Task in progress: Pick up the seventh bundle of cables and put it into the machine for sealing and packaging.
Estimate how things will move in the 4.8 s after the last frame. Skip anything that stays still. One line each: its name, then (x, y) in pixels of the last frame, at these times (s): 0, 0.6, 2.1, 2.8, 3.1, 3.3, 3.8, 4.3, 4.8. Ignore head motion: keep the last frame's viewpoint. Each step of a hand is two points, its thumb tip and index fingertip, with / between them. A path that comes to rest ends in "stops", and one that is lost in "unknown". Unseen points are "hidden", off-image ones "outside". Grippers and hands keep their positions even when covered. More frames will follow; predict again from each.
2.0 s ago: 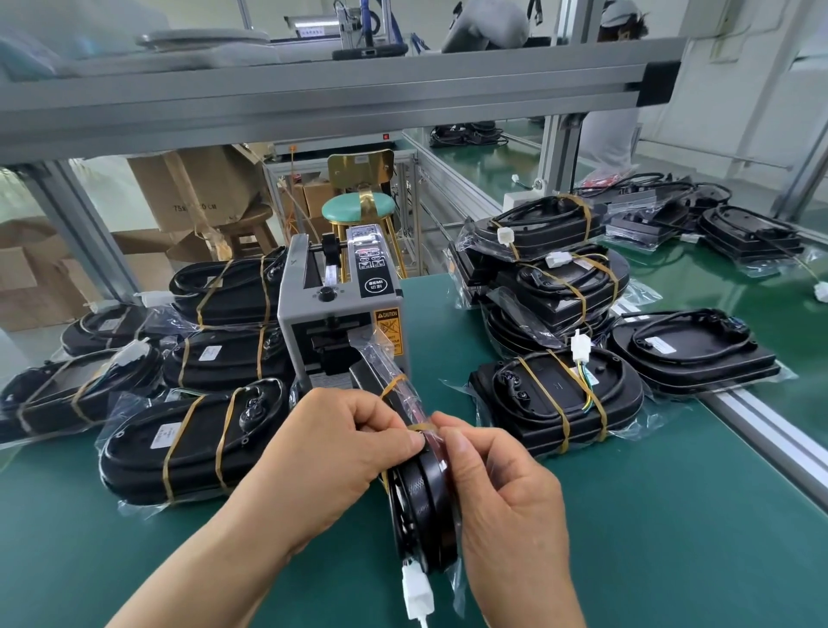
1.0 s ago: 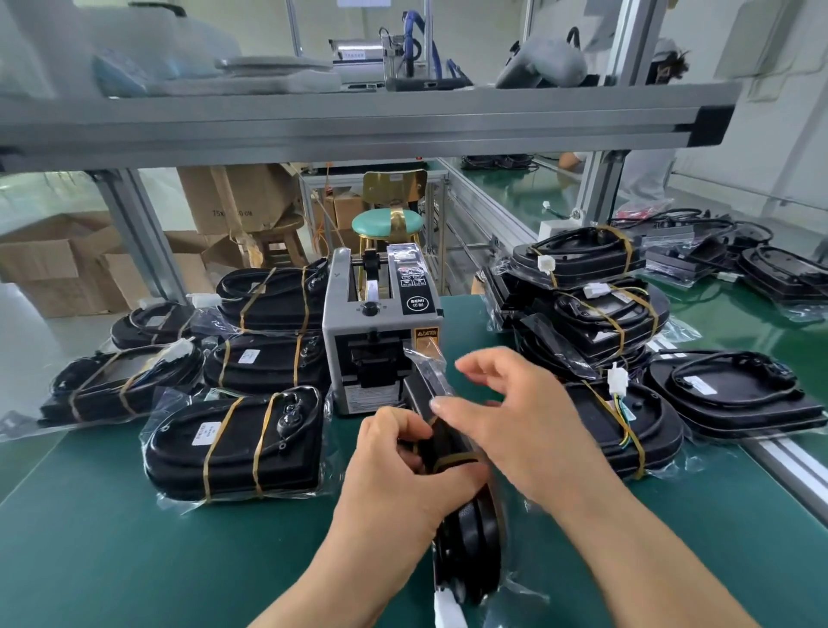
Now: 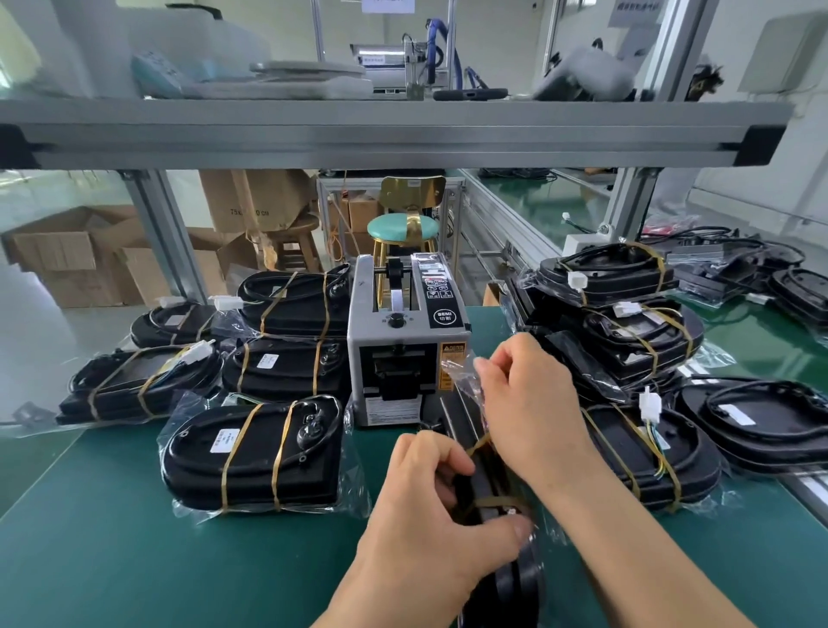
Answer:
black oval unit with banded cable and clear film: (492, 515) (488, 510) (478, 505) (477, 503) (480, 502) (482, 501) (484, 500) (483, 499) (478, 516)
left hand: (529, 538)/(477, 458) (527, 519)/(473, 454) (396, 363)/(396, 370) (463, 376)/(456, 386) (471, 379)/(466, 383) (476, 380)/(470, 384) (476, 378)/(469, 390) (479, 370)/(470, 384) (459, 385)/(469, 388)
right hand: (478, 348)/(492, 371) (460, 370)/(487, 388) (471, 378)/(480, 400) (480, 377)/(482, 399) (479, 378)/(484, 400) (484, 377)/(485, 399) (485, 377)/(487, 399) (486, 376)/(488, 399) (442, 395)/(465, 410)

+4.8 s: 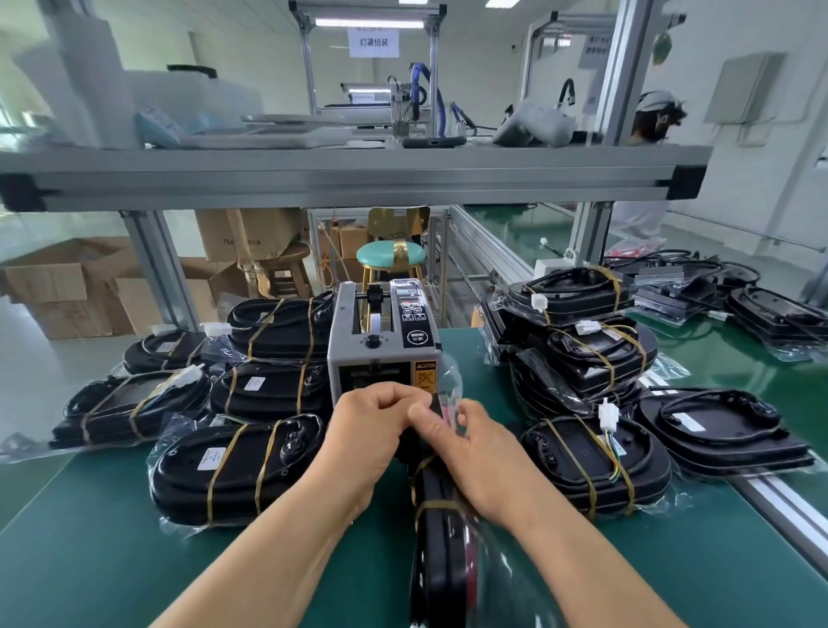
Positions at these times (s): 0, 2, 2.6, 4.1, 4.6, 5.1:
black oval unit with banded cable and clear film: (442, 518) (472, 460) (465, 470) hidden hidden hidden
left hand: (427, 399)/(435, 401) (417, 386)/(416, 409) (460, 427)/(455, 444) unknown
right hand: (407, 406)/(434, 422) (584, 421)/(537, 383) (509, 448)/(465, 399) unknown

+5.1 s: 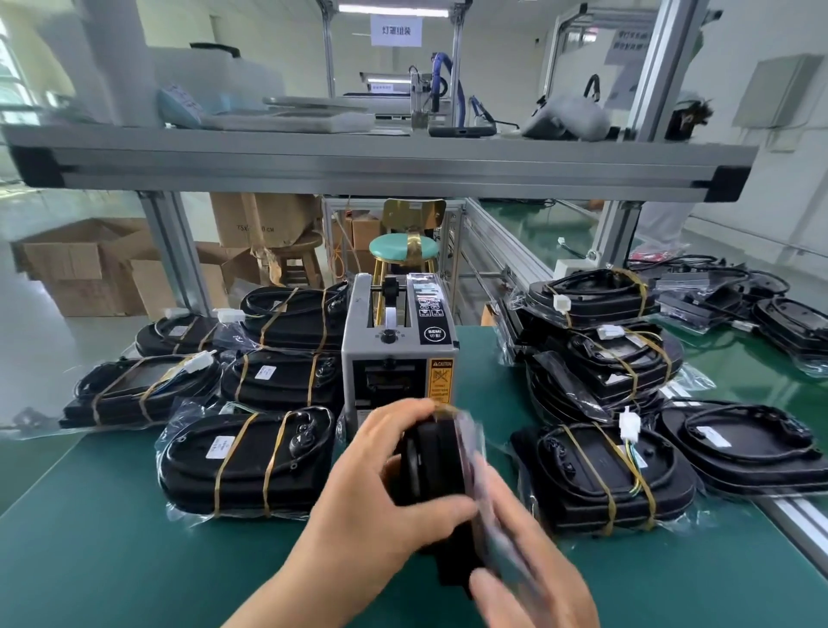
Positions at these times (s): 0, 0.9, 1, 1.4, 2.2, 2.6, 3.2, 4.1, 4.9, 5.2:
black oval unit with banded cable and clear film: hidden (460, 498) (457, 500) (457, 499) (450, 503) (445, 507) (449, 502) (466, 513) (461, 520) (469, 504)

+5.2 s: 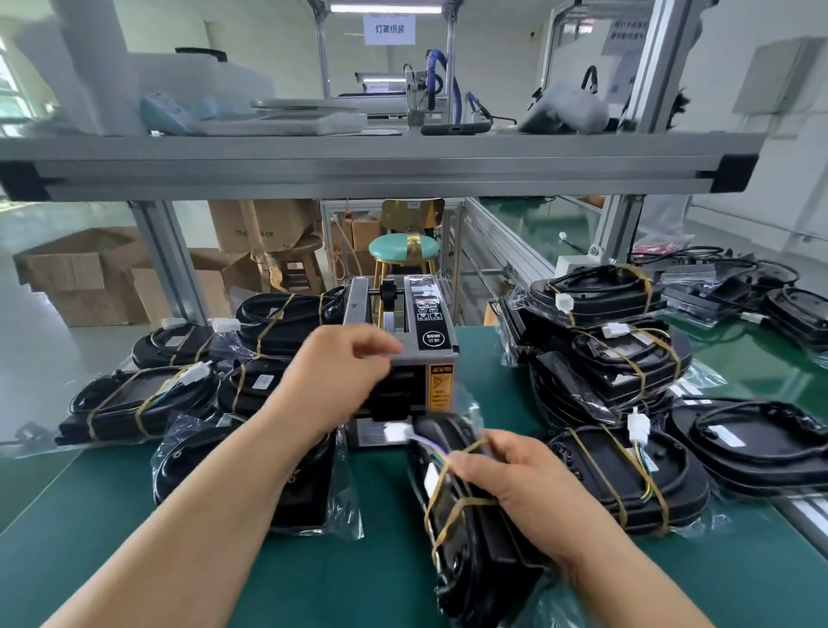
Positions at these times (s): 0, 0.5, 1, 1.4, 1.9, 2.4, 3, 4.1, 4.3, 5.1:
black oval unit with banded cable and clear film: (472, 518) (475, 522) (484, 521) (470, 523) (464, 526) (455, 516) (451, 519) (447, 528) stops
left hand: (385, 362)/(407, 354) (390, 384)/(399, 401) (417, 387)/(412, 397) (463, 415)/(459, 428) (456, 424)/(451, 432) (430, 410)/(425, 417) (435, 418)/(431, 425) (443, 427)/(440, 434) (442, 428)/(435, 433) (442, 427)/(432, 421)
right hand: (441, 460)/(449, 472) (458, 451)/(454, 457) (462, 455)/(460, 457) (435, 457)/(446, 456) (434, 447)/(447, 459) (435, 422)/(467, 436) (462, 407)/(470, 427) stops

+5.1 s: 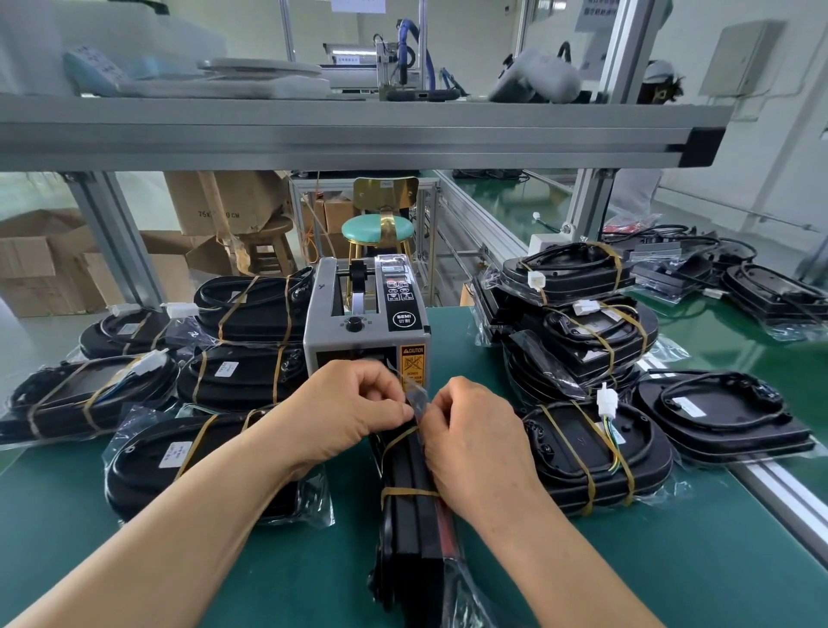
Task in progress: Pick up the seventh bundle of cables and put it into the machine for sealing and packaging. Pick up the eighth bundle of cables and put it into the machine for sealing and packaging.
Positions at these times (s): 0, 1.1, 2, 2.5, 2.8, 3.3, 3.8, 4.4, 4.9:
black oval unit with banded cable and clear film: (417, 513) outside outside outside (8, 278) (35, 284) (86, 329) stops
black oval unit with banded cable and clear film: (594, 456) (594, 456) (594, 456) (594, 456) (594, 456) (594, 456) (594, 456) (548, 446) (506, 451)
left hand: (414, 410)/(402, 404) (333, 429)/(327, 409) outside/(4, 447) outside (58, 296)/(58, 301) (101, 326)/(72, 334) (317, 361)/(295, 328) (572, 391)/(507, 358) (529, 453)/(514, 441)
right hand: (428, 389)/(436, 411) (390, 533)/(389, 442) (107, 543)/(140, 487) (90, 276)/(133, 256) (110, 341)/(139, 272) (76, 363)/(92, 330) (334, 397)/(346, 344) (692, 453)/(745, 463) (637, 459)/(661, 441)

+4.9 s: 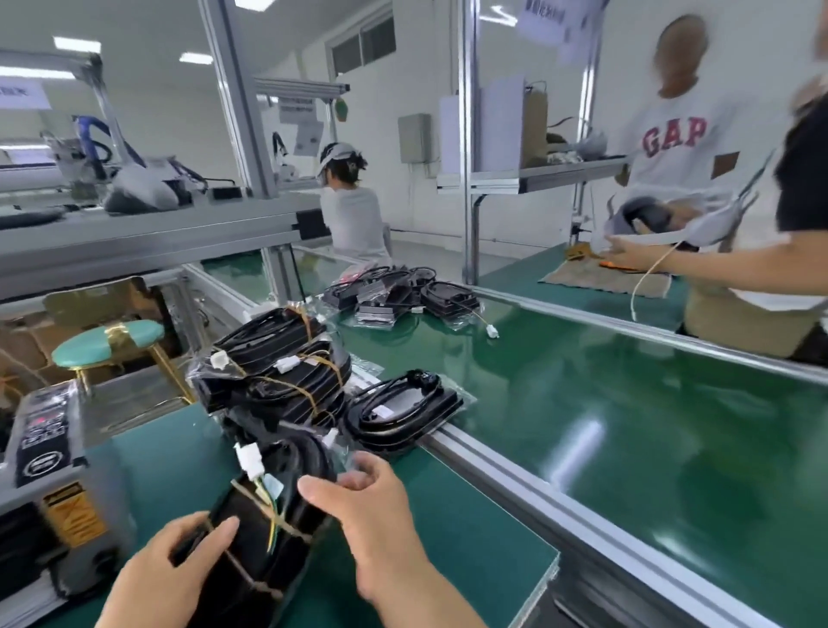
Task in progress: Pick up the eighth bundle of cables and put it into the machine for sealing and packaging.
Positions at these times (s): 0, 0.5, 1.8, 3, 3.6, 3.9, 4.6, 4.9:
black oval unit with banded cable and clear film: (259, 531) outside (217, 596) (190, 621) (190, 623) (188, 624) (183, 627) outside
left hand: (237, 529)/(221, 525) outside outside (10, 582)/outside (25, 584)/(2, 617) (11, 587)/outside outside outside
right hand: (290, 488)/(343, 454) outside/(11, 602) outside/(82, 551) outside/(71, 560) outside/(75, 567) outside/(75, 565) outside/(51, 575) outside/(50, 581)

